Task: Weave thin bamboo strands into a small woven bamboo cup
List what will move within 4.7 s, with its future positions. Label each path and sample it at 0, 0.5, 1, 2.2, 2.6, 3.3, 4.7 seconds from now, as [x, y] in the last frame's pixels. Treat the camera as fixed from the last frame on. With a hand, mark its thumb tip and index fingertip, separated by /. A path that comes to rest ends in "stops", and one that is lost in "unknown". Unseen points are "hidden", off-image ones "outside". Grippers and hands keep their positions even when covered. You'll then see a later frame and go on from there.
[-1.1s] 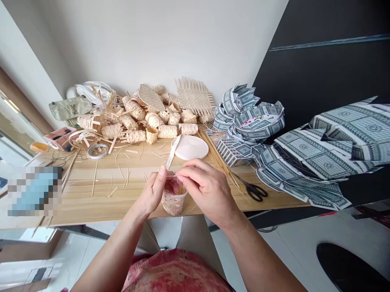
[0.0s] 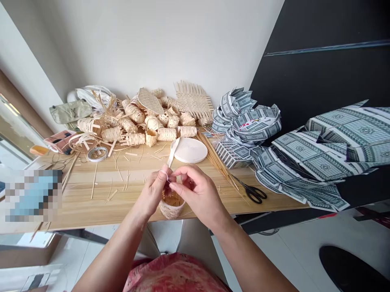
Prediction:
small woven bamboo cup: [172, 201] [171, 202] [173, 201] [174, 201] [169, 201] [162, 201] [162, 202]
white thread with needle: [169, 178] [168, 176] [173, 180] [176, 155] [168, 170] [159, 175] [160, 172]
flat white edging strip: [173, 153] [172, 153] [173, 153] [174, 153] [175, 149] [168, 154] [165, 157]
left hand: [166, 166]/[171, 189] [158, 161]/[170, 178] [166, 165]/[162, 187] [177, 157]/[173, 167] [173, 154]/[169, 164] [167, 161]/[162, 172] [156, 160]/[149, 179]
right hand: [172, 183]/[174, 181] [177, 179]/[181, 182] [177, 177]/[182, 186] [188, 149]/[188, 148] [168, 170]/[169, 168] [158, 175]/[159, 180] [168, 168]/[170, 180]

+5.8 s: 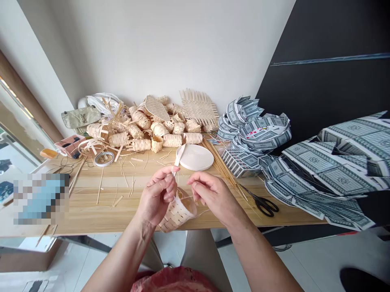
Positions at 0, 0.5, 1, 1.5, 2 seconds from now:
small woven bamboo cup: [179, 212] [177, 212] [171, 213] [177, 217] [170, 213]
white thread with needle: [183, 195] [184, 176] [178, 183] [178, 188] [176, 192]
left hand: [174, 177]/[177, 170] [182, 181]/[187, 169] [168, 171]/[164, 183] [163, 165]/[161, 179] [164, 167]/[161, 179]
right hand: [193, 185]/[188, 186] [182, 177]/[182, 180] [187, 178]/[188, 191] [187, 180]/[185, 192] [184, 174]/[181, 183]

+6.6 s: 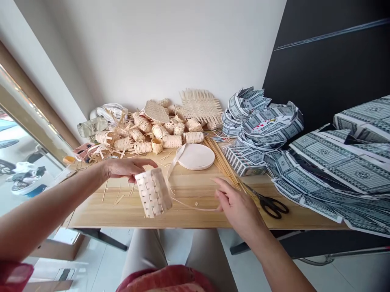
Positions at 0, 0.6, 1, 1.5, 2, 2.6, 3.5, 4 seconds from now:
small woven bamboo cup: [154, 192] [183, 200] [207, 200] [194, 204] [198, 193] [217, 194] [202, 184] [186, 200]
white thread with needle: [192, 207] [162, 193] [174, 192] [159, 202] [151, 178] [153, 163] [155, 211] [153, 215]
flat white edging strip: [172, 166] [170, 166] [165, 172] [165, 159] [162, 172] [164, 173] [163, 172] [160, 159]
left hand: [150, 164]/[154, 164] [165, 181]/[165, 184] [158, 174]/[154, 178] [175, 180]/[175, 184] [153, 171]/[153, 172] [122, 160]/[117, 165] [112, 204]/[114, 201] [174, 198]/[176, 192]
right hand: [219, 191]/[208, 186] [177, 185]/[175, 185] [217, 181]/[216, 181] [198, 183]/[203, 184] [202, 175]/[209, 178] [227, 181]/[235, 183] [216, 190]/[222, 192] [202, 196]/[205, 191]

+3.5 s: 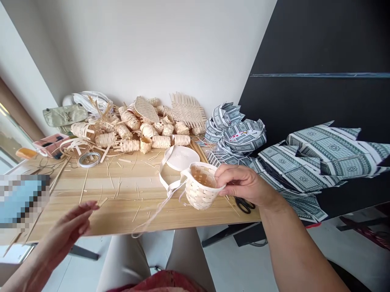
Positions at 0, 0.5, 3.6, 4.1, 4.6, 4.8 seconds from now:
small woven bamboo cup: [202, 186] [191, 202] [134, 171] [78, 241] [63, 224] [85, 243]
white thread with needle: [154, 215] [157, 219] hidden hidden [174, 203] [157, 215]
flat white edging strip: [162, 173] [165, 160] [158, 161] [138, 176] [126, 171] [139, 173]
left hand: [96, 209]/[99, 205] [181, 200]/[180, 194] [130, 168]/[131, 170] [62, 225]/[69, 215] [45, 208]/[49, 207] [78, 223]/[79, 223]
right hand: [216, 192]/[221, 194] [208, 198]/[209, 193] unknown

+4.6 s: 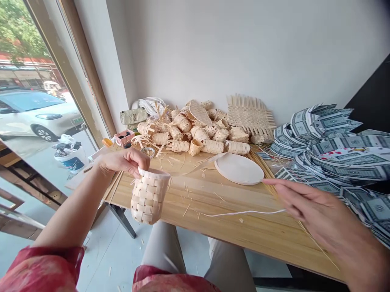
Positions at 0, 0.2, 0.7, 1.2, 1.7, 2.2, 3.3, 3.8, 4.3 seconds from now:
small woven bamboo cup: [149, 195] [170, 216] [192, 219] [211, 219] [222, 224] [224, 225] [191, 205] [187, 201] [192, 173]
white thread with needle: [241, 213] [228, 219] [242, 211] [249, 196] [261, 199] [271, 199] [276, 200] [266, 197] [265, 200]
flat white edging strip: [198, 166] [216, 170] [220, 172] [222, 168] [228, 166] [230, 168] [218, 171] [217, 170] [219, 165]
left hand: [142, 180]/[140, 180] [166, 198]/[164, 199] [193, 205]/[187, 205] [212, 205]/[209, 204] [220, 202]/[213, 205] [225, 209]/[219, 214] [190, 189]/[187, 193] [188, 183]/[182, 186] [187, 163]/[184, 169]
right hand: [265, 188]/[260, 185] [226, 189]/[217, 189] [269, 215]/[259, 235] [242, 175]/[239, 188] [242, 173]/[237, 185] [263, 170]/[260, 183] [299, 173]/[300, 181] [284, 172]/[284, 178] unknown

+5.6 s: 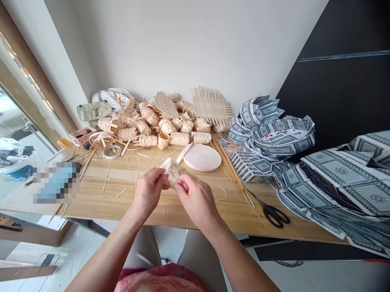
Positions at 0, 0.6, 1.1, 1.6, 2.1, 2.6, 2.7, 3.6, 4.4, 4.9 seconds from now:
small woven bamboo cup: [174, 174] [175, 186] [161, 217] [155, 222] [154, 213] [161, 206] [165, 202] [180, 188] [182, 187] [175, 196]
white thread with needle: [214, 192] [214, 192] [213, 195] [207, 195] [207, 198] [217, 199] [214, 199] [210, 194] stops
flat white edging strip: [183, 153] [182, 155] [181, 164] [174, 167] [170, 167] [177, 161] stops
left hand: [167, 175]/[168, 176] [165, 179]/[164, 186] [160, 204]/[154, 211] [161, 206]/[152, 210] [156, 201]/[152, 201] [160, 193]/[171, 192] [165, 193]/[178, 193] [169, 197]/[164, 192] [168, 195]/[166, 195] [175, 196]/[171, 197]
right hand: [177, 184]/[176, 189] [238, 167]/[231, 163] [182, 192]/[183, 208] [220, 166]/[220, 171] [215, 171]/[218, 178] [241, 166]/[238, 170] [223, 174]/[222, 181] [187, 200]/[182, 207] [187, 201]/[183, 206] [183, 203]/[185, 209]

